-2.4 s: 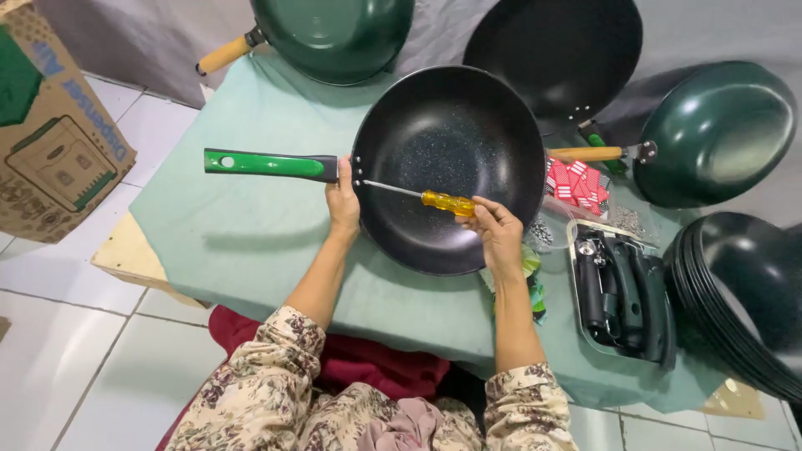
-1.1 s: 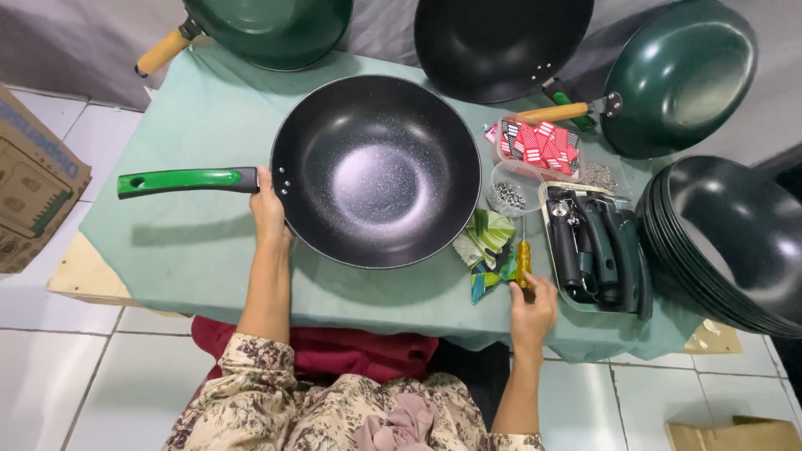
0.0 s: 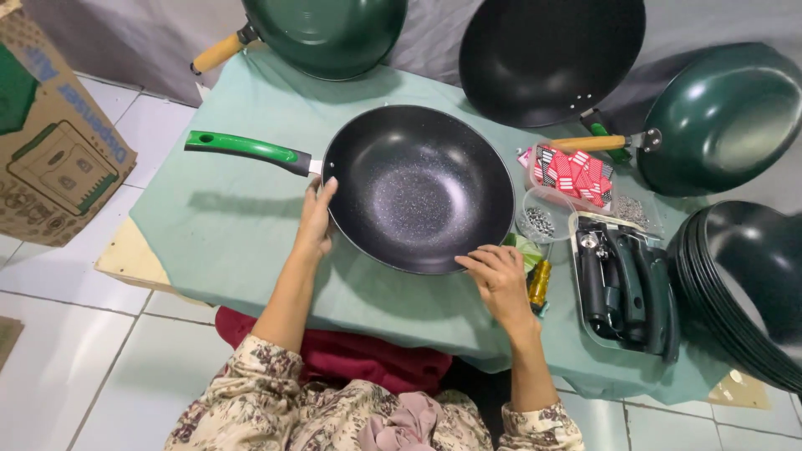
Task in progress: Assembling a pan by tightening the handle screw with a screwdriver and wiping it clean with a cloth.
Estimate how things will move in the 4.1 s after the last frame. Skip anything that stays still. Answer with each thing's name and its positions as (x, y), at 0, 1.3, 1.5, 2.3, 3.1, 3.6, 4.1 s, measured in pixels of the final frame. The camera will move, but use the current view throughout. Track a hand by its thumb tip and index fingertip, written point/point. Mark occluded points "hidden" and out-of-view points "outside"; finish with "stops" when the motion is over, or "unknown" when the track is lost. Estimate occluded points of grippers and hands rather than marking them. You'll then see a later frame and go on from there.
black wok with green handle: (417, 189) (407, 239) (400, 244) (365, 187) (374, 138) (395, 120) (395, 120)
left hand: (330, 176)/(322, 178) (319, 221)/(323, 171) (324, 199)/(329, 165) (293, 195)/(278, 178) (292, 131)/(279, 120) (505, 148)/(522, 133) (603, 166)/(607, 166)
right hand: (466, 267)/(457, 259) (465, 174)/(468, 149) (463, 179)/(461, 167) (439, 248)/(447, 222) (417, 205)/(442, 186) (582, 229)/(573, 220) (616, 185)/(617, 182)

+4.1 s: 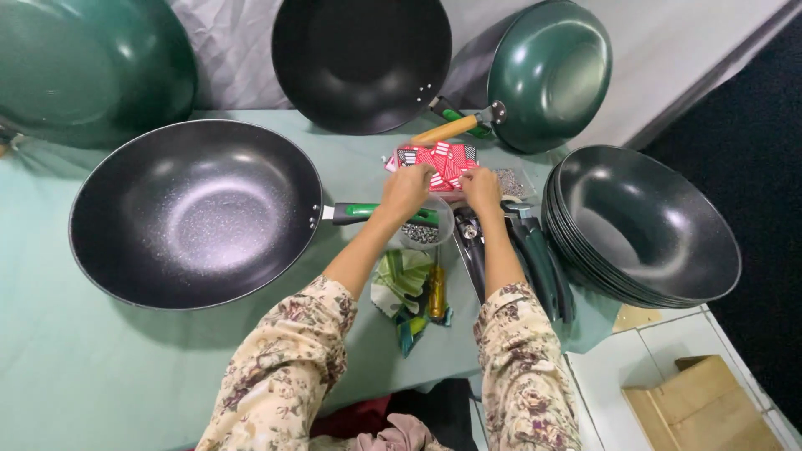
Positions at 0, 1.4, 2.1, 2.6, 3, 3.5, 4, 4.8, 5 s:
red and white paper tag: hidden (409, 178) (399, 225) (348, 250) (329, 296) (324, 317) (321, 310) (310, 338) (306, 346)
small metal ball chain: hidden hidden hidden (402, 213) (355, 264) (344, 299) (323, 325) (321, 318) (322, 318)
left hand: (430, 174)/(435, 172) (416, 172)/(412, 163) (403, 224)/(408, 215) (353, 241)/(362, 223) (336, 286)/(342, 259) (329, 309)/(338, 281) (324, 308)/(330, 285) (314, 337)/(319, 312) (312, 340)/(316, 320)
right hand: (461, 177)/(462, 173) (484, 174)/(488, 172) (477, 155)/(478, 159) (407, 198)/(400, 197) (369, 252)/(357, 253) (359, 285)/(350, 278) (327, 318)/(327, 317) (323, 326)/(322, 324) (324, 324)/(324, 324)

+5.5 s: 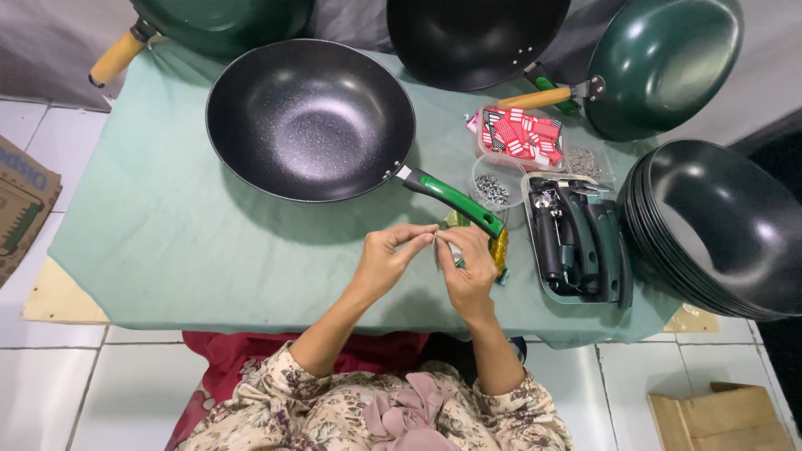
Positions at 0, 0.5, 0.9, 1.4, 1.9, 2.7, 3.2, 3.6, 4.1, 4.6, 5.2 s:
red and white paper tag: (437, 248) (442, 250) (436, 253) (437, 256) (440, 267) (442, 274) (443, 267) (436, 254) (448, 243) (459, 242) (468, 248)
small metal ball chain: (437, 231) (443, 236) (441, 235) (442, 236) (446, 239) (446, 243) (445, 244) (442, 241) (455, 241) (474, 237) hidden
left hand: (430, 236)/(438, 230) (439, 245)/(442, 234) (434, 242)/(436, 233) (433, 246)/(435, 235) (431, 242)/(442, 234) (444, 247)/(447, 242) (442, 249)/(444, 245) (437, 240)/(438, 242) (446, 226)/(443, 225) (469, 224)/(463, 220) (479, 228)/(473, 226)
right hand: (440, 234)/(440, 232) (445, 238)/(447, 235) (443, 239)/(445, 236) (443, 240)/(443, 238) (445, 247)/(452, 247) (447, 251)/(457, 237) (447, 253)/(453, 236) (446, 247)/(446, 231) (458, 251)/(458, 245) (482, 238)/(480, 236) (479, 229)/(499, 215)

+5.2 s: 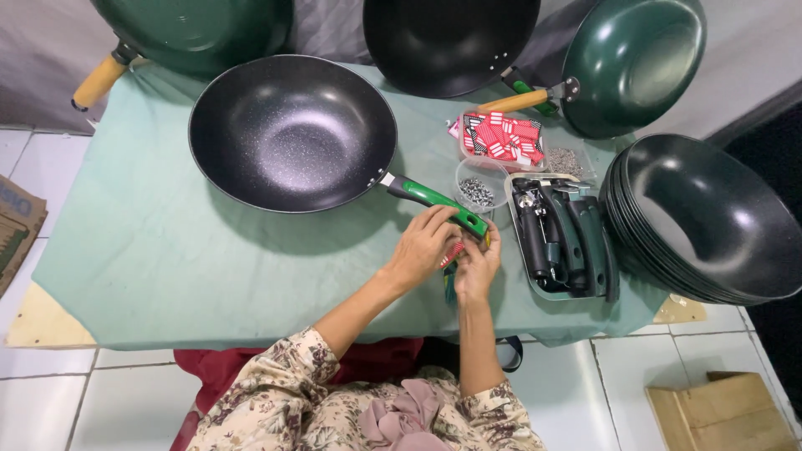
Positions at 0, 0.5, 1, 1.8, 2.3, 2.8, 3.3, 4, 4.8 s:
left hand: (461, 234)/(455, 232) (463, 240)/(458, 236) (472, 245)/(464, 240) (476, 244)/(470, 235) (474, 246)/(468, 239) (475, 249)/(468, 240) (474, 248)/(466, 240) (481, 249)/(470, 246) (473, 247)/(468, 241)
right hand: (463, 235)/(482, 220) (468, 234)/(496, 220) (476, 243)/(474, 233) (476, 236)/(477, 246) (468, 230)/(467, 231) (465, 230)/(467, 228) (472, 238)/(474, 227) (471, 246)/(477, 257) (467, 235)/(473, 239)

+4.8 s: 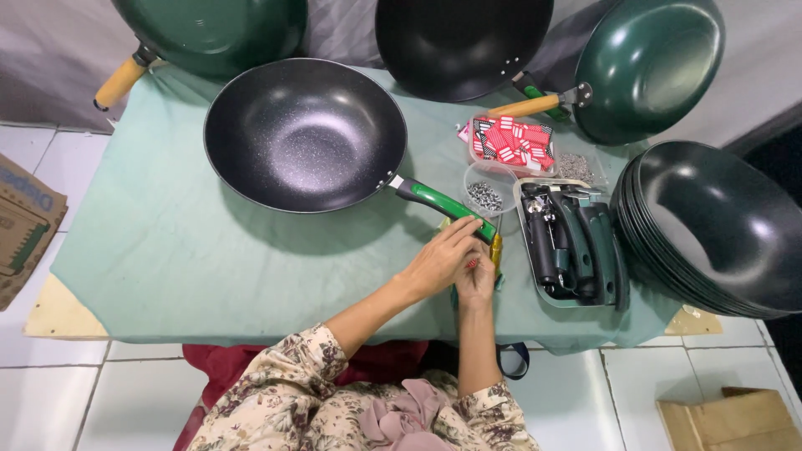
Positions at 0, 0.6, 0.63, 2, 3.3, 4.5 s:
left hand: (481, 252)/(476, 246) (475, 253)/(471, 247) (473, 254)/(470, 249) (469, 279)/(469, 275) (475, 242)/(468, 241) (474, 248)/(467, 241)
right hand: (475, 239)/(481, 245) (474, 247)/(505, 229) (474, 247)/(505, 231) (479, 253)/(476, 253) (475, 232)/(474, 232) (492, 234)/(478, 224)

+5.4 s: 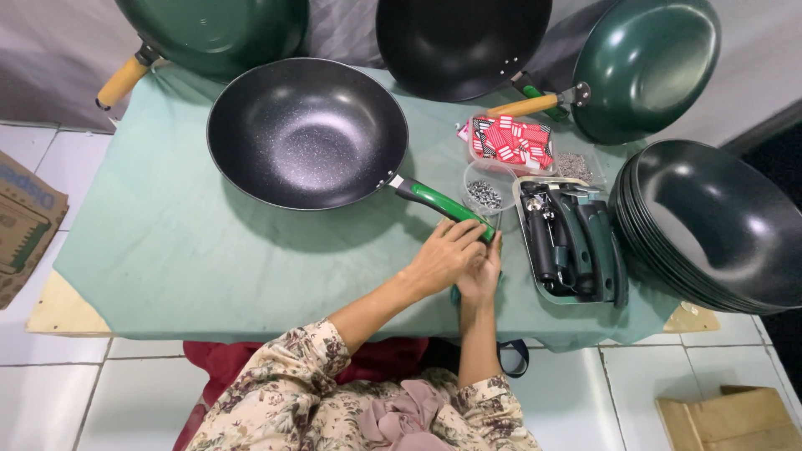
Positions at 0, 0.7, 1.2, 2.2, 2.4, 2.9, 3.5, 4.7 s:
left hand: (483, 250)/(478, 248) (483, 248)/(481, 243) (479, 248)/(478, 245) (450, 227)/(470, 211) (443, 223)/(461, 216) (477, 243)/(470, 237) (478, 257)/(475, 254) (449, 231)/(453, 230)
right hand: (501, 227)/(480, 239) (480, 241)/(472, 237) (481, 243)/(482, 246) (484, 241)/(483, 248) (484, 239)/(484, 243) (479, 244)/(481, 260) (490, 251)/(494, 238) (460, 225)/(463, 226)

